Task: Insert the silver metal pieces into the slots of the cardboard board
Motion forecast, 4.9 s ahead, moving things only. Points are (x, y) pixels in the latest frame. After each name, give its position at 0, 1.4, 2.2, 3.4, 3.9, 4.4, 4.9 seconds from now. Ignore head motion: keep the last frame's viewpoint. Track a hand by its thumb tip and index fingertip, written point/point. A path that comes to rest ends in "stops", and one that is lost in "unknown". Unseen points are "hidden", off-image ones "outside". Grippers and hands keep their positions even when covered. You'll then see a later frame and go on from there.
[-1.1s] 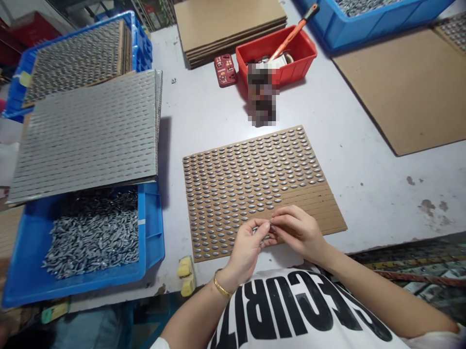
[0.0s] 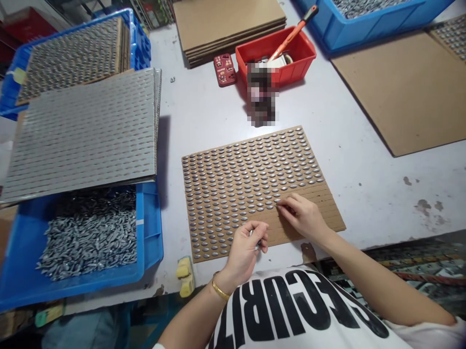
first handful of silver metal pieces: (256, 238) (234, 250) (228, 254) (242, 243) (242, 243) (241, 244) (252, 247)
oval silver metal piece: hidden (257, 235) (252, 216) hidden hidden hidden hidden
left hand: (265, 226)/(267, 228) (237, 236)/(236, 229) (233, 242)/(237, 235) (248, 245)/(246, 229) (250, 243)/(246, 233) (250, 238)/(246, 232) (253, 232)/(252, 226)
right hand: (281, 207)/(279, 208) (260, 237)/(262, 236) (257, 221)/(252, 222) (267, 222)/(264, 224) (265, 216)/(263, 218) (267, 221)/(261, 218) (271, 233)/(267, 232)

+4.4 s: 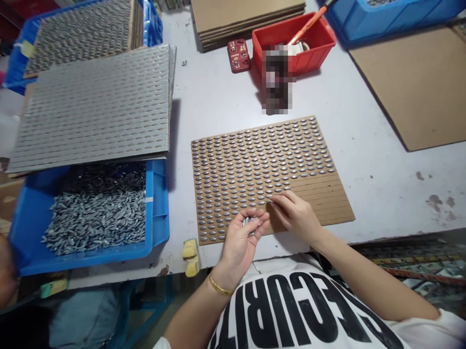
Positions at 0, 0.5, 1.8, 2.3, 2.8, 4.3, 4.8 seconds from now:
first handful of silver metal pieces: (250, 225) (261, 227) (260, 224) (261, 218) (261, 226) (243, 239) (251, 241)
oval silver metal piece: hidden (273, 212) (274, 217) (293, 206) (289, 193) hidden hidden
left hand: (259, 219)/(254, 213) (263, 213)/(262, 207) (275, 219)/(273, 215) (272, 215)/(268, 204) (274, 216)/(271, 214) (247, 225)/(247, 220) (253, 224)/(253, 221)
right hand: (276, 205)/(269, 202) (280, 215)/(276, 215) (285, 222)/(277, 219) (299, 208)/(294, 208) (293, 198)/(290, 199) (270, 212)/(262, 212) (269, 214)/(262, 212)

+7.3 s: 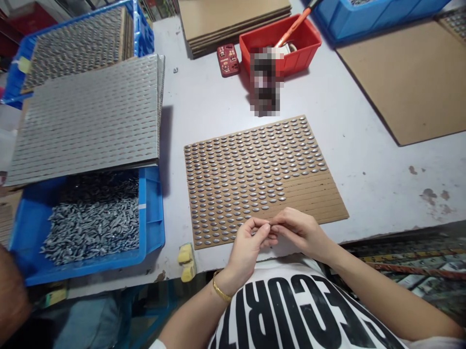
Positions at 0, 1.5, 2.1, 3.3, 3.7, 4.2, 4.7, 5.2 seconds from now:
first handful of silver metal pieces: (255, 233) (258, 234) (266, 233) (243, 229) (251, 236) (247, 235) (242, 237) (225, 252)
oval silver metal piece: (271, 226) hidden hidden (284, 205) (283, 199) (282, 202) (280, 206) hidden
left hand: (271, 226)/(271, 227) (253, 211)/(263, 208) (273, 227)/(275, 213) (251, 216)/(248, 209) (257, 218)/(260, 216) (258, 226)/(257, 224) (254, 231)/(253, 231) (226, 237)/(229, 225)
right hand: (277, 228)/(272, 230) (269, 226)/(261, 230) (276, 225)/(267, 222) (290, 208)/(284, 207) (290, 206)/(283, 205) (290, 209)/(282, 205) (261, 236)/(252, 231) (261, 220)/(257, 221)

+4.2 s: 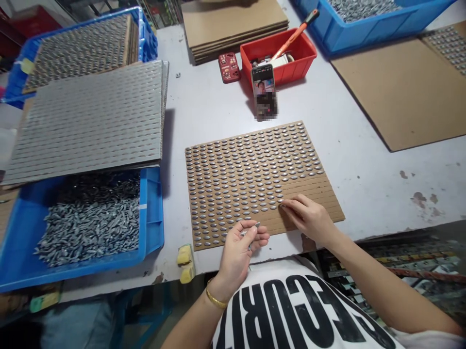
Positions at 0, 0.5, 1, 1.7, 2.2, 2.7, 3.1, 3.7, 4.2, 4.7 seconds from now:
first handful of silver metal pieces: (247, 236) (242, 237) (225, 252) (231, 256) (235, 259) (242, 243) (237, 245) (247, 244) (214, 233) hidden
oval silver metal piece: (257, 224) (250, 226) (255, 219) (255, 213) (254, 215) hidden hidden hidden hidden hidden
oval silver metal piece: hidden hidden hidden hidden hidden (259, 234) (263, 214) stops
oval silver metal piece: hidden hidden hidden hidden hidden hidden hidden (249, 229) (278, 218) (273, 212)
left hand: (257, 226)/(256, 224) (254, 231)/(253, 231) (226, 237)/(229, 225) (239, 239)/(242, 236) (241, 237)/(243, 232) (257, 237)/(256, 232) (242, 237)/(239, 223) (240, 222)/(252, 217) (212, 220)/(218, 210) (245, 231)/(246, 225)
right hand: (288, 210)/(280, 206) (261, 236)/(252, 231) (260, 221)/(256, 222) (263, 221)/(255, 219) (263, 223)/(254, 221) (267, 234)/(264, 234) (273, 221)/(262, 219) (262, 234)/(252, 227) (283, 222)/(277, 220) (282, 219)/(271, 216)

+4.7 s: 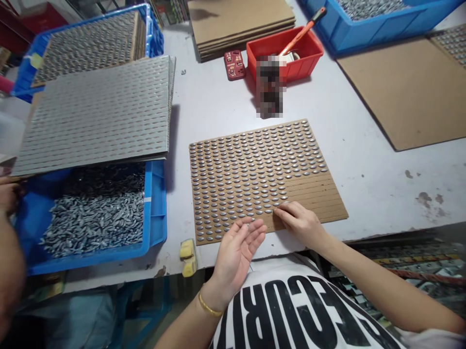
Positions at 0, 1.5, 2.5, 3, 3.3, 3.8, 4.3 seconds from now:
left hand: (248, 225)/(249, 220) (269, 228)/(265, 225) (251, 217)/(264, 213) (231, 229)/(232, 223) (235, 229)/(239, 234) (240, 233)/(242, 232) (259, 234)/(258, 231)
right hand: (285, 215)/(274, 213) (292, 211)/(285, 211) (268, 230)/(261, 224) (275, 225)/(265, 222) (268, 222)/(259, 222) (269, 223)/(260, 222) (268, 238)/(263, 233)

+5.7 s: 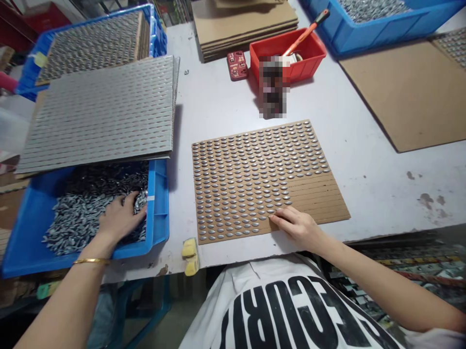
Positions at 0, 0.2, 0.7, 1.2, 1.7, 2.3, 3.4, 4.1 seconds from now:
second handful of silver metal pieces: hidden hidden (121, 206) (84, 218) (65, 214) (241, 232) (265, 248) (275, 257)
oval silver metal piece: hidden hidden hidden hidden hidden hidden (295, 215) (280, 215)
right hand: (281, 223)/(269, 221) (285, 221)/(272, 217) (285, 136)/(276, 127) (281, 89)/(279, 74) (288, 130)/(280, 127) (263, 252)/(250, 247) (300, 222)/(293, 218) (290, 221)/(278, 218)

